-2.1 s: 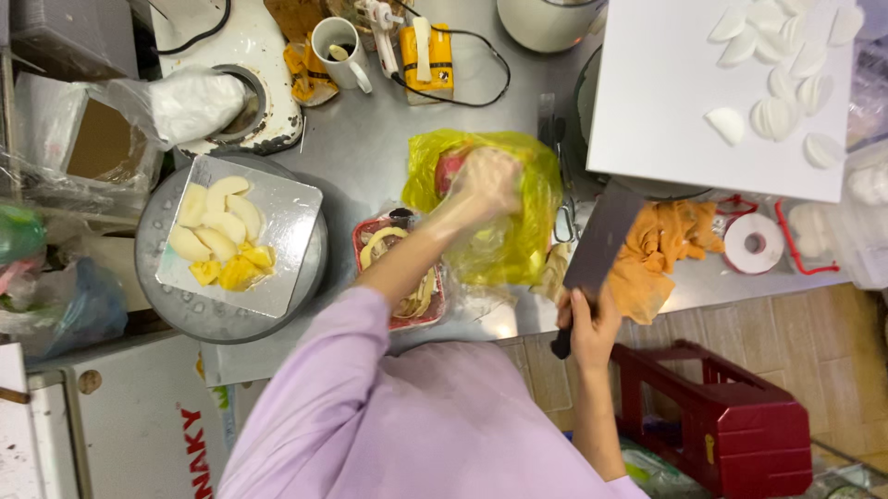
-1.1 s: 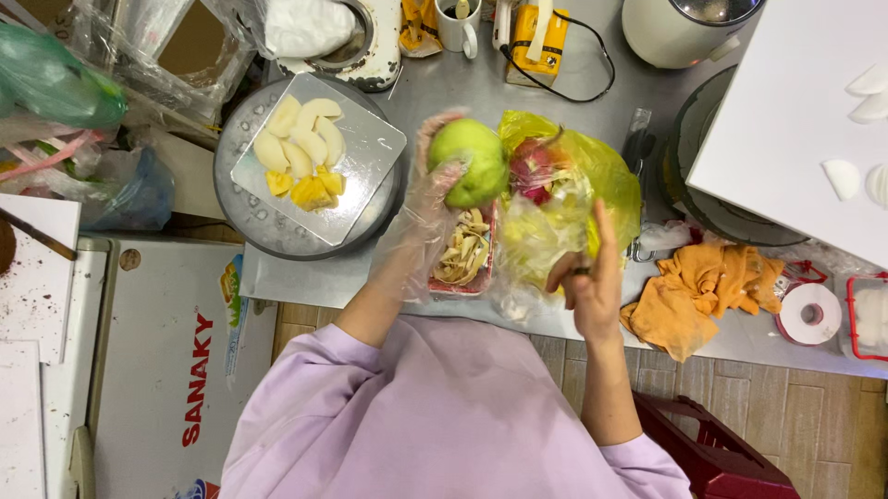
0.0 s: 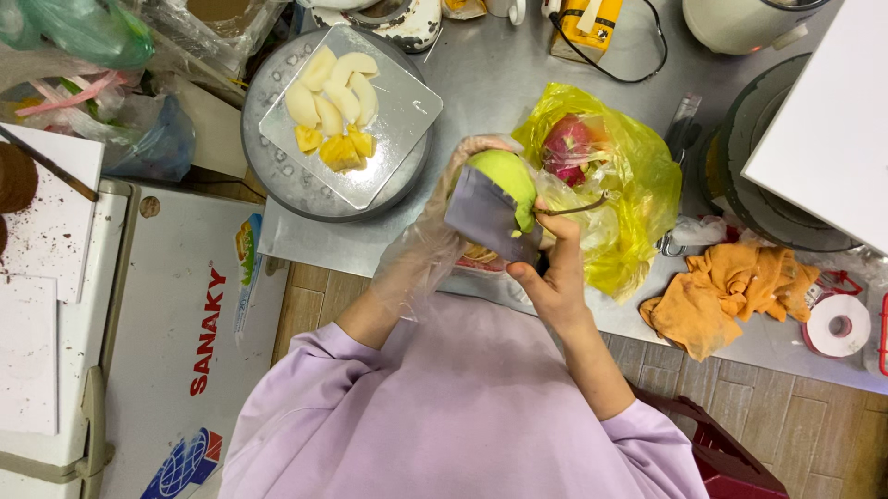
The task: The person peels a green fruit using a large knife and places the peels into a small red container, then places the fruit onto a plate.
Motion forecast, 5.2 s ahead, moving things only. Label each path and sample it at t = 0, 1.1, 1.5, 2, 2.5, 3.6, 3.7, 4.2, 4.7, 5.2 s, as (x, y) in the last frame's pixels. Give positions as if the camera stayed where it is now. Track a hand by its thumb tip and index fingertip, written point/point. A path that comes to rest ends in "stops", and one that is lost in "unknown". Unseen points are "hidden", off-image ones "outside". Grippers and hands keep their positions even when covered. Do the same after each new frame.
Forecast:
large cleaver with black handle: (495, 222) (495, 215) (440, 258) (523, 198) (442, 243) (437, 230) (423, 236) (435, 212) (442, 230) (448, 240)
round green fruit: (499, 187) (418, 220) (466, 209) (459, 212) (456, 197) (398, 183) (415, 193) (450, 195) (458, 200) (448, 209)
left hand: (454, 172)/(496, 140) (368, 224)/(401, 174) (423, 242)/(442, 188) (432, 225)/(448, 172) (426, 230)/(441, 173) (361, 191)/(398, 169) (374, 192)/(408, 172) (418, 196)/(442, 161) (427, 207)/(450, 164) (439, 230)/(445, 170)
right hand: (509, 266)/(540, 215) (500, 243)/(511, 201) (465, 296)/(503, 220) (523, 257)/(521, 195) (472, 282)/(495, 201) (461, 267)/(485, 191) (453, 273)/(472, 193) (471, 259)/(483, 203) (473, 270)/(493, 211) (481, 280)/(493, 215)

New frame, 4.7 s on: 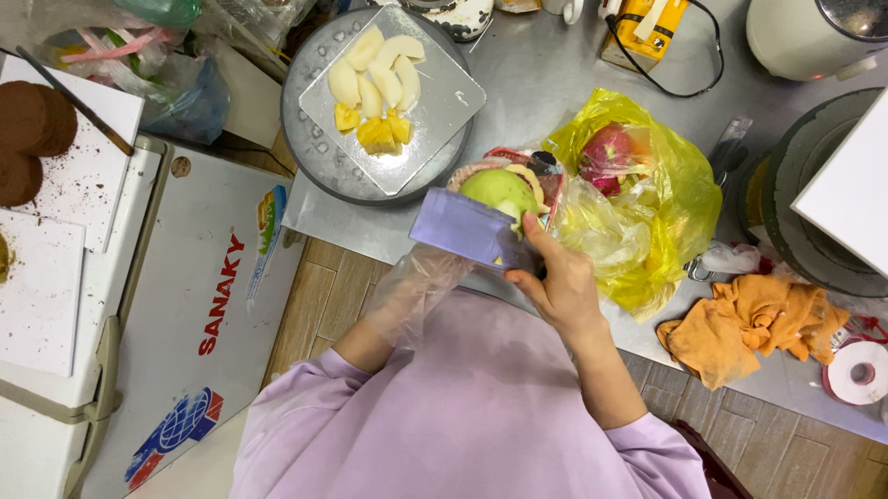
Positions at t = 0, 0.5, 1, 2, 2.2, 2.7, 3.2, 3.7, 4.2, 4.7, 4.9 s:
large cleaver with black handle: (475, 231) (479, 243) (485, 227) (464, 253) (468, 249) (476, 273) (479, 247) (482, 259) (492, 257) (476, 295) (475, 291)
round green fruit: (497, 204) (487, 212) (473, 248) (480, 206) (492, 211) (500, 228) (504, 223) (494, 232) (486, 263) (488, 245) (494, 243)
left hand: (466, 207)/(491, 166) (476, 233)/(487, 171) (490, 274)/(486, 190) (460, 245)/(472, 191) (475, 250)/(494, 194) (494, 242)/(507, 193) (448, 258)/(476, 222) (483, 276)/(507, 207) (493, 305)/(519, 233) (484, 275)/(527, 209) (501, 286)/(531, 217)
right hand: (501, 275)/(529, 218) (509, 287)/(528, 222) (524, 280)/(524, 223) (498, 297)/(534, 213) (501, 293)/(532, 215) (514, 312)/(537, 227) (514, 292)/(536, 229) (520, 304)/(534, 236) (533, 304)/(534, 244) (531, 316)/(528, 236) (526, 316)/(529, 245)

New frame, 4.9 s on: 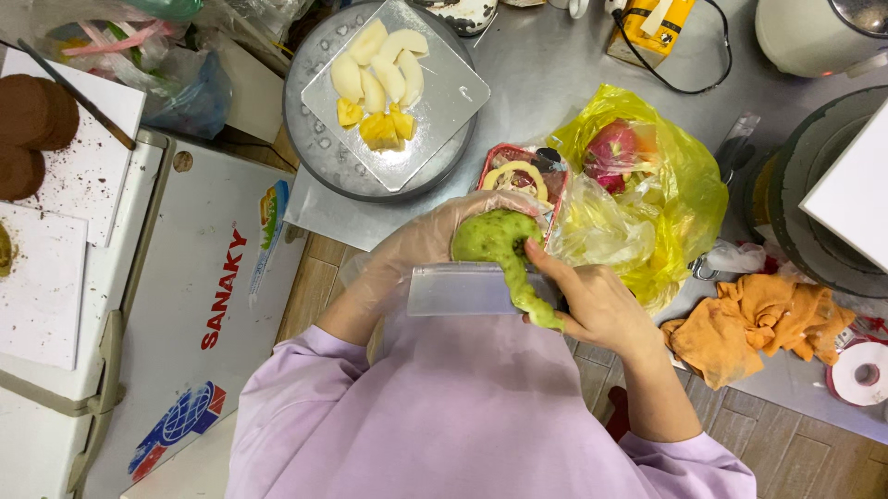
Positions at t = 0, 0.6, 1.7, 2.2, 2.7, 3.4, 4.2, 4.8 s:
large cleaver with black handle: (476, 290) (486, 296) (513, 198) (519, 196) (538, 158) (482, 257) (476, 266) (467, 259)
round green fruit: (495, 243) (503, 247) (519, 237) (489, 257) (440, 207) (498, 207) (511, 222) (501, 220)
left hand: (502, 286)/(534, 217) (518, 278)/(536, 214) (530, 275)/(550, 205) (466, 315)/(518, 235) (400, 202)/(459, 166) (456, 199)/(500, 181) (446, 242)/(468, 216) (424, 233)/(452, 213)
right hand: (527, 316)/(531, 244) (541, 319)/(549, 235) (539, 266)/(556, 203) (541, 265)/(550, 206) (534, 218)/(528, 176) (506, 301)/(544, 226) (512, 307)/(542, 242) (511, 304)/(525, 248)

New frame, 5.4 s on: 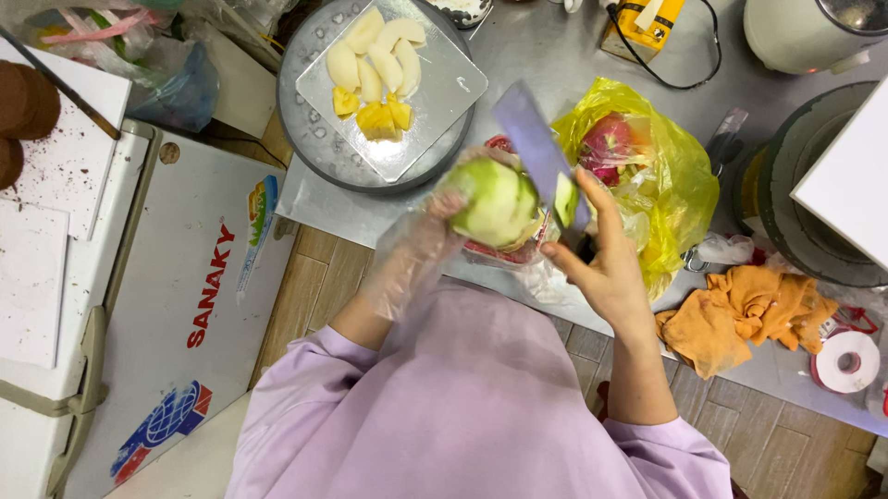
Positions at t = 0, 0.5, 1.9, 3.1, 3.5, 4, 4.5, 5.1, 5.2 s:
large cleaver with black handle: (541, 159) (545, 152) (498, 246) (479, 186) (487, 150) (516, 191) (493, 161) (512, 168) (518, 200)
round green fruit: (490, 201) (470, 174) (503, 212) (499, 166) (492, 159) (498, 158) (504, 159) (497, 155) (476, 140)
left hand: (456, 198)/(495, 167) (455, 177)/(483, 127) (487, 280)/(522, 190) (493, 216)/(492, 124) (492, 223)/(462, 127) (481, 208)/(479, 122) (501, 213)/(500, 115) (510, 206)/(478, 125) (471, 185)/(462, 109)
right hand: (549, 254)/(585, 181) (534, 228)/(576, 158) (537, 287)/(545, 201) (502, 251)/(535, 184) (505, 232)/(528, 179) (539, 256)/(560, 182) (517, 236)/(551, 175) (512, 246)/(558, 187) (526, 272)/(544, 211)

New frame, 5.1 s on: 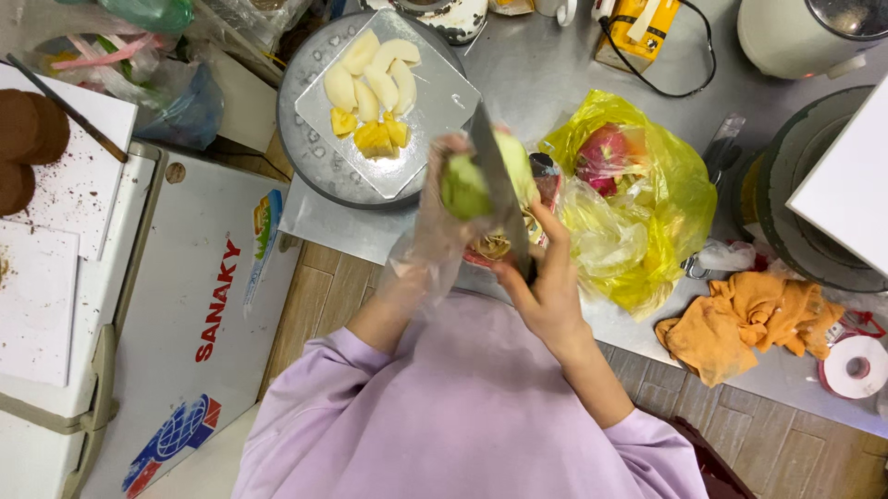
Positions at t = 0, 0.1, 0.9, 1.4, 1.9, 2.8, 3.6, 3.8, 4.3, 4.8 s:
large cleaver with black handle: (499, 187) (507, 218) (565, 171) (576, 169) (563, 172) (643, 176) (472, 239) (487, 228) (472, 264) (468, 265)
round green fruit: (483, 176) (462, 162) (499, 205) (511, 201) (482, 192) (472, 182) (498, 199) (510, 202) (495, 210) (494, 218)
left hand: (498, 227)/(464, 147) (459, 207)/(448, 130) (486, 239)/(506, 166) (508, 233)/(516, 167) (501, 223)/(483, 157) (443, 190)/(482, 154) (474, 210)/(499, 166) (475, 214)/(500, 170) (478, 212)/(504, 169) (470, 230)/(501, 176)
right hand: (503, 264)/(545, 205) (518, 289)/(533, 228) (568, 225)/(539, 235) (571, 219)/(547, 239) (537, 213)/(539, 234) (627, 226)/(596, 184) (501, 276)/(542, 214) (513, 273)/(550, 220) (503, 302)/(547, 225) (510, 296)/(538, 242)

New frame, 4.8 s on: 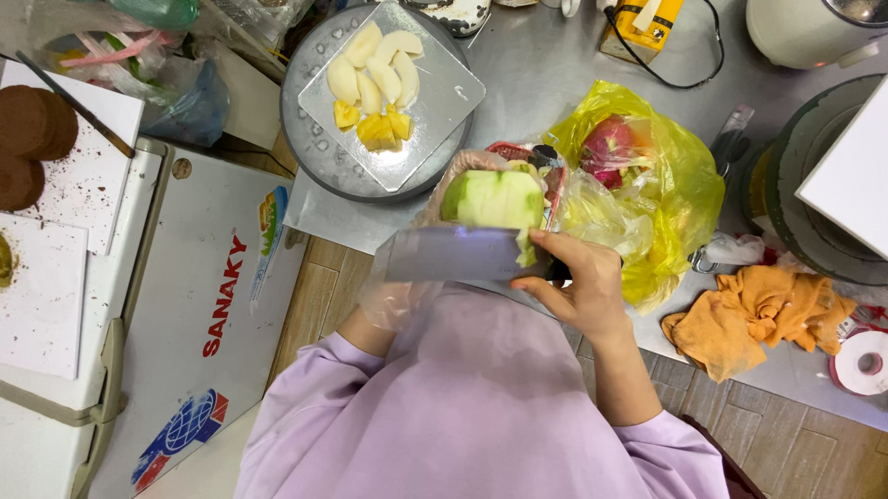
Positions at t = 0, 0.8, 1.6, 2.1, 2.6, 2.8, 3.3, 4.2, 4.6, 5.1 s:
large cleaver with black handle: (468, 255) (469, 250) (545, 159) (545, 157) (477, 219) (477, 223) (492, 227) (495, 254) (481, 247) (505, 257)
round green fruit: (493, 205) (471, 211) (449, 188) (467, 188) (504, 183) (504, 186) (511, 191) (504, 204) (501, 213) (494, 226)
left hand: (468, 217)/(500, 163) (451, 213)/(477, 191) (412, 193)/(443, 154) (448, 198)/(477, 171) (460, 248)/(478, 206) (462, 239)/(485, 197) (480, 223)/(506, 182) (463, 219)/(505, 188) (451, 212)/(500, 190) (500, 272)/(508, 213)
right hand: (510, 287)/(538, 232) (514, 286)/(529, 207) (539, 230)/(531, 193) (552, 230)/(548, 189) (504, 261)/(539, 194) (506, 267)/(539, 196) (524, 275)/(551, 208) (526, 295)/(561, 208) (520, 290)/(540, 227) (536, 301)/(548, 221)

